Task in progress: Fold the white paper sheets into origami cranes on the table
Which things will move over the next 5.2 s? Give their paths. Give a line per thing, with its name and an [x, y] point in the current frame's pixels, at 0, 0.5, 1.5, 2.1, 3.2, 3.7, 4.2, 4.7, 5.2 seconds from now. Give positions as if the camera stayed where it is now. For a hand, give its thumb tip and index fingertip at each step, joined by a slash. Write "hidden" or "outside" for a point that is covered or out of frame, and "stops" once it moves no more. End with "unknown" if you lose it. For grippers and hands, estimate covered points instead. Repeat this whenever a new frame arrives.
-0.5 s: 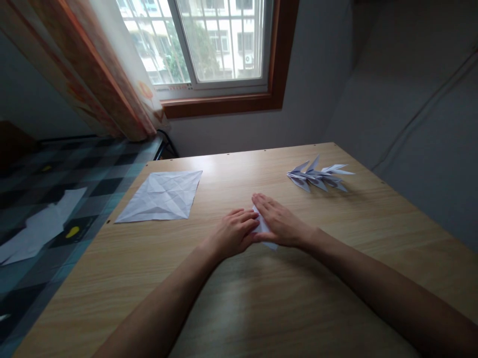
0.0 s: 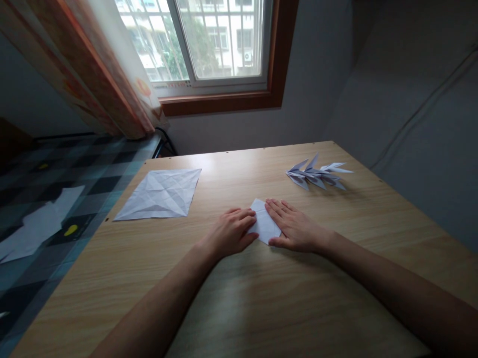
left hand: [257, 236]/[258, 228] [264, 246]/[256, 227] [252, 218]/[256, 209] [255, 231]/[258, 227] [256, 233]/[261, 213] [261, 240]/[263, 216] [259, 238]/[262, 216] [261, 241]/[262, 214] [258, 241]/[260, 203]
right hand: [267, 244]/[263, 208] [271, 235]/[265, 225] [275, 221]/[274, 222] [289, 230]/[287, 235] [287, 229]/[272, 228] [276, 219]/[272, 219] [267, 235]/[262, 237] [282, 223]/[268, 212] [276, 237]/[280, 237]

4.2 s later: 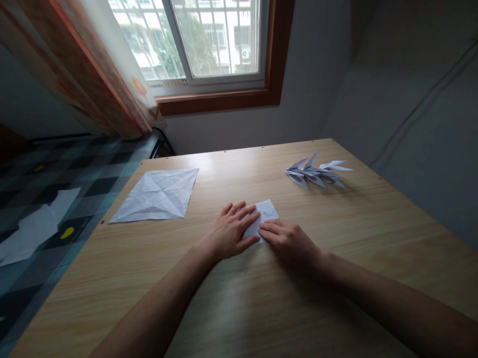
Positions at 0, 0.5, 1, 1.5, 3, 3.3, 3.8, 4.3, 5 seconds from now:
left hand: [257, 238]/[260, 216] [259, 241]/[260, 214] [256, 242]/[258, 203] [240, 227]/[256, 213] [261, 230]/[252, 235] [260, 231]/[258, 233] [264, 238]/[271, 234] [244, 219]/[256, 208] [252, 233]/[252, 229]
right hand: [265, 236]/[261, 238] [280, 223]/[266, 212] [274, 238]/[278, 237] [276, 231]/[271, 233] [264, 227]/[263, 229] [263, 230]/[252, 224] [258, 232]/[251, 231] [268, 235]/[252, 226] [280, 234]/[272, 234]

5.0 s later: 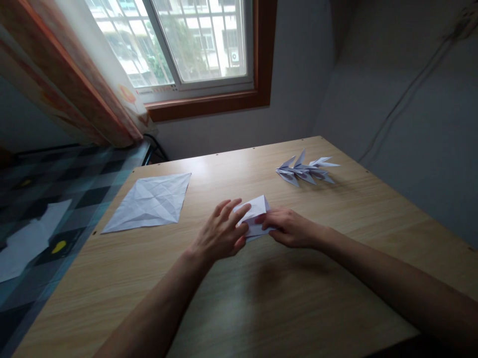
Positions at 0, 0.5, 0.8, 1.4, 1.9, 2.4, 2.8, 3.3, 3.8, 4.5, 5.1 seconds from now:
partly folded white origami paper: [254, 217] [255, 219] [252, 218] [250, 219] [254, 212] [256, 215] [259, 215] [262, 220] [262, 218] [263, 236] [258, 235]
left hand: [244, 233]/[244, 230] [249, 223]/[247, 217] [244, 216]/[233, 188] [242, 212]/[238, 211] [255, 232]/[254, 227] [247, 236]/[258, 232] [250, 239]/[257, 236] [256, 241]/[254, 239] [262, 253]/[267, 231] [254, 225]/[251, 220] [249, 221]/[243, 230]
right hand: [272, 233]/[263, 233] [272, 229]/[263, 227] [275, 230]/[259, 236] [270, 243]/[251, 239] [269, 234]/[257, 233] [271, 220]/[272, 223] [276, 205]/[278, 221] [266, 205]/[268, 211] [264, 201]/[252, 185] [259, 218]/[257, 220] [263, 221]/[265, 222]

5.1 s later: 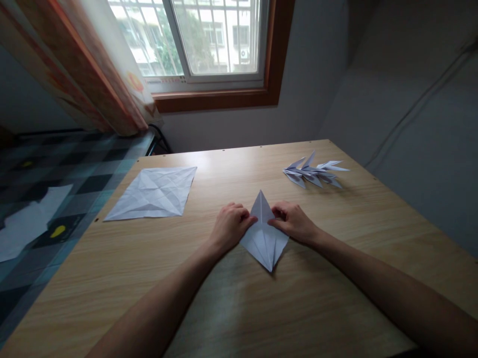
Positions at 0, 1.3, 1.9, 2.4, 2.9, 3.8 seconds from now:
partly folded white origami paper: [264, 234] [263, 225] [263, 224] [268, 222] [268, 220] [265, 212]
left hand: [256, 218]/[249, 227] [273, 253]/[260, 210] [270, 245]/[262, 212] [270, 247]/[259, 210] [269, 244]/[256, 207] [267, 235]/[252, 204]
right hand: [270, 220]/[272, 220] [267, 243]/[264, 212] [265, 236]/[264, 208] [280, 214]/[276, 199] [276, 214]/[277, 202] [262, 229]/[259, 223]

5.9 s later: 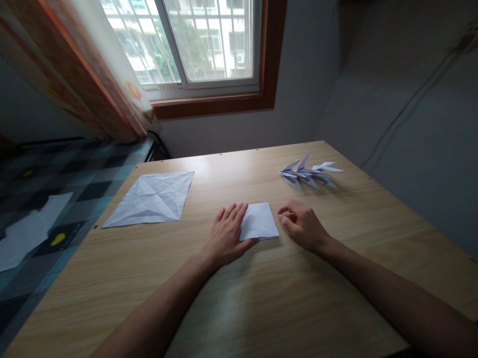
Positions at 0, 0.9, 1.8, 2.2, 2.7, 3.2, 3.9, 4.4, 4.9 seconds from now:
partly folded white origami paper: [258, 221] [251, 215] [252, 212] [257, 215] [258, 216] [255, 212] [252, 215] [253, 218] [263, 212]
left hand: [256, 239]/[248, 205] [250, 232]/[243, 199] [247, 228]/[256, 231] [244, 234]/[249, 222] [252, 227]/[247, 226] [247, 220]/[244, 191] [241, 208]/[240, 213] [245, 213]/[241, 218] [257, 234]/[258, 228]
right hand: [281, 216]/[279, 216] [254, 241]/[247, 234] [258, 236]/[251, 229] [264, 236]/[257, 228] [269, 236]/[272, 239] [266, 235]/[257, 237] [264, 245]/[251, 242] [257, 254]/[245, 236] [263, 241]/[254, 230]

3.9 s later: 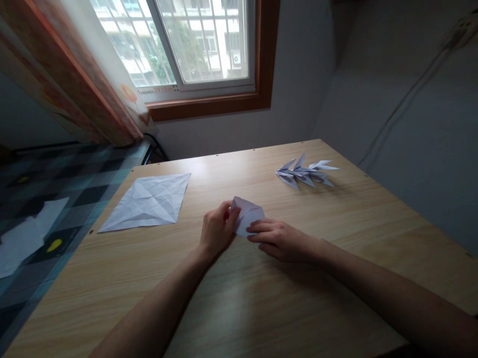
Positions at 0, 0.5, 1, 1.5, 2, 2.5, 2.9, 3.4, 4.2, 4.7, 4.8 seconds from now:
partly folded white origami paper: [248, 216] [249, 219] [259, 212] [261, 212] [258, 212] [260, 209] [256, 209] [255, 220] [255, 223] [255, 227] [256, 230]
left hand: [237, 209]/[236, 215] [240, 215]/[237, 219] [253, 235]/[255, 228] [246, 233]/[254, 235] [248, 231]/[256, 227] [258, 242]/[258, 230] [257, 245]/[258, 239] [250, 230]/[253, 224] [259, 252]/[252, 226] [256, 265]/[253, 221] [255, 265]/[253, 223]
right hand: [260, 246]/[247, 243] [254, 255]/[242, 237] [260, 242]/[250, 231] [272, 220]/[276, 227] [263, 216]/[263, 216] [269, 208]/[278, 185] [266, 208]/[265, 202] [265, 219]/[261, 220] [257, 231]/[255, 203] [268, 229]/[261, 217] [268, 229]/[262, 220]

